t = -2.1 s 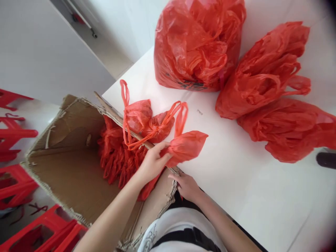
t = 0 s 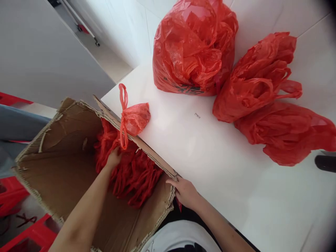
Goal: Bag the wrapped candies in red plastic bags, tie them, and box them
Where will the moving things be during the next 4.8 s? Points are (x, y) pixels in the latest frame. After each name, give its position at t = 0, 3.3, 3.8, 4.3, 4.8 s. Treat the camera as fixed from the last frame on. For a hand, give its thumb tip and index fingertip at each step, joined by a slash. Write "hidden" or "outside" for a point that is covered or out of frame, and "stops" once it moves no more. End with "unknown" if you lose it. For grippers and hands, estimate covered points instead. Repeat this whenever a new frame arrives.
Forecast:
bundle of red plastic bags: (285, 132) (317, 136) outside (304, 179) (283, 179)
left hand: (126, 151)/(123, 148) (329, 168)/(310, 162) outside/(335, 163) (311, 173)/(292, 156) (298, 150)/(280, 153)

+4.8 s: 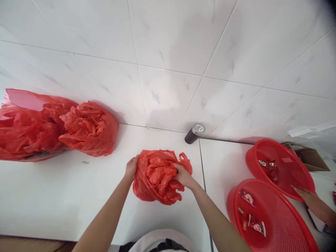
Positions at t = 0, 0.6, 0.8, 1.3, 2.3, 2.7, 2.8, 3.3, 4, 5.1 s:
bundle of red plastic bags: (156, 176) (138, 139) (143, 142) stops
small red plastic bag: hidden (179, 158) (188, 165) (216, 181) (198, 218) (196, 230) (198, 239) (182, 239) (180, 209) (165, 199)
small red plastic bag: hidden hidden hidden (173, 137) (182, 140) stops
red plastic basket: (270, 218) (270, 218) (270, 218) (270, 218) (270, 218) (270, 218) (268, 231) (235, 206) (239, 206) (239, 206)
left hand: (140, 155)/(139, 161) (121, 136)/(113, 132) (150, 167)/(144, 155) (182, 148)/(175, 136) (179, 212)/(178, 195) (175, 231)/(173, 224) (177, 244)/(174, 230) outside/(164, 246) (158, 225)/(156, 224) (152, 221)/(147, 199)
right hand: (168, 175)/(170, 172) (183, 154)/(192, 141) (192, 169)/(201, 154) (215, 197)/(223, 176) (222, 229)/(210, 207) (233, 232)/(243, 218) (230, 226)/(233, 212) (222, 179)/(227, 174) (220, 183)/(217, 179) (209, 188)/(204, 183)

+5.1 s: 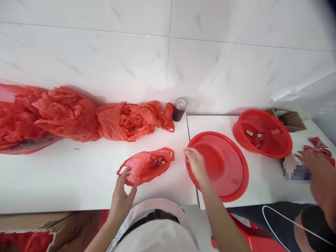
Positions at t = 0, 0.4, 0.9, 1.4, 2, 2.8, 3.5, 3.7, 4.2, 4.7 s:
small red plastic bag: (148, 165) (147, 167) (144, 169) (138, 171) (133, 169) (133, 180) (137, 176) (136, 170) (104, 174) (30, 186)
small red plastic bag: (167, 118) (167, 118) (167, 118) (167, 118) (167, 118) (167, 118) (167, 118) (167, 118) (167, 118) (161, 133)
left hand: (135, 182)/(130, 167) (130, 178)/(115, 170) (120, 180)/(121, 181) (103, 179)/(105, 181) (140, 177)/(137, 162) (131, 193)/(138, 195) (109, 200)/(115, 197) (117, 184)/(114, 173) (93, 174)/(96, 170) (140, 166)/(137, 157)
right hand: (187, 152)/(184, 150) (195, 153)/(194, 153) (167, 159)/(167, 152) (167, 155)/(168, 151) (133, 174)/(131, 170) (135, 177)/(127, 173) (160, 164)/(160, 168) (159, 159)/(158, 157) (168, 139)/(167, 135) (159, 148)/(158, 147)

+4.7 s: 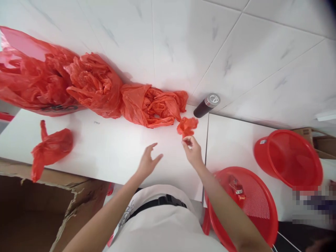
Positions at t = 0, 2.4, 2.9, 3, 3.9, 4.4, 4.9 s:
small red plastic bag: (187, 127) (183, 180) (181, 177) (182, 179) (186, 173) (181, 167) (178, 166)
red plastic basket: (242, 209) (247, 207) (231, 168) stops
left hand: (160, 155)/(157, 145) (165, 169)/(166, 162) (160, 171)/(162, 163) (161, 174)/(163, 164) (168, 161)/(167, 149) (170, 166)/(169, 154) (159, 178)/(150, 158)
right hand: (183, 142)/(181, 141) (208, 185)/(214, 174) (216, 153)/(224, 148) (205, 154)/(210, 146) (223, 154)/(223, 150) (173, 169)/(173, 154) (211, 177)/(214, 178)

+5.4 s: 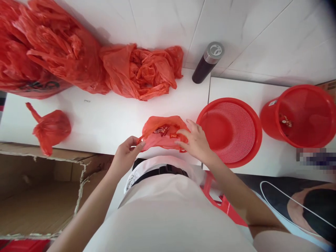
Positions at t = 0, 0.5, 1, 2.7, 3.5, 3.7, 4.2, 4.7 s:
small red plastic bag: (164, 134) (158, 138) (166, 130) (151, 136) (125, 131) (90, 124) (62, 125) (62, 125)
small red plastic bag: hidden hidden hidden hidden hidden hidden (159, 63) (164, 134)
left hand: (147, 143)/(142, 147) (115, 132)/(117, 136) (140, 147)/(139, 144) (123, 153)/(130, 155) (114, 132)/(115, 131) (91, 132)/(87, 127) (141, 125)/(139, 118) (151, 120)/(150, 114)
right hand: (176, 142)/(177, 134) (213, 121)/(208, 118) (194, 138)/(192, 139) (180, 118)/(184, 127) (187, 108)/(184, 109) (175, 96)/(173, 91) (196, 70)/(195, 66) (175, 162)/(167, 162)

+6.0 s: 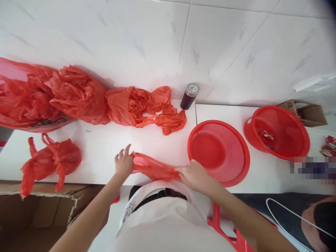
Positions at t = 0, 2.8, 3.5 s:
small red plastic bag: (155, 168) (170, 166) (172, 155)
red plastic basket: (278, 132) hidden (224, 140)
left hand: (133, 160)/(138, 157) (156, 166)/(160, 152) (155, 160)/(154, 147)

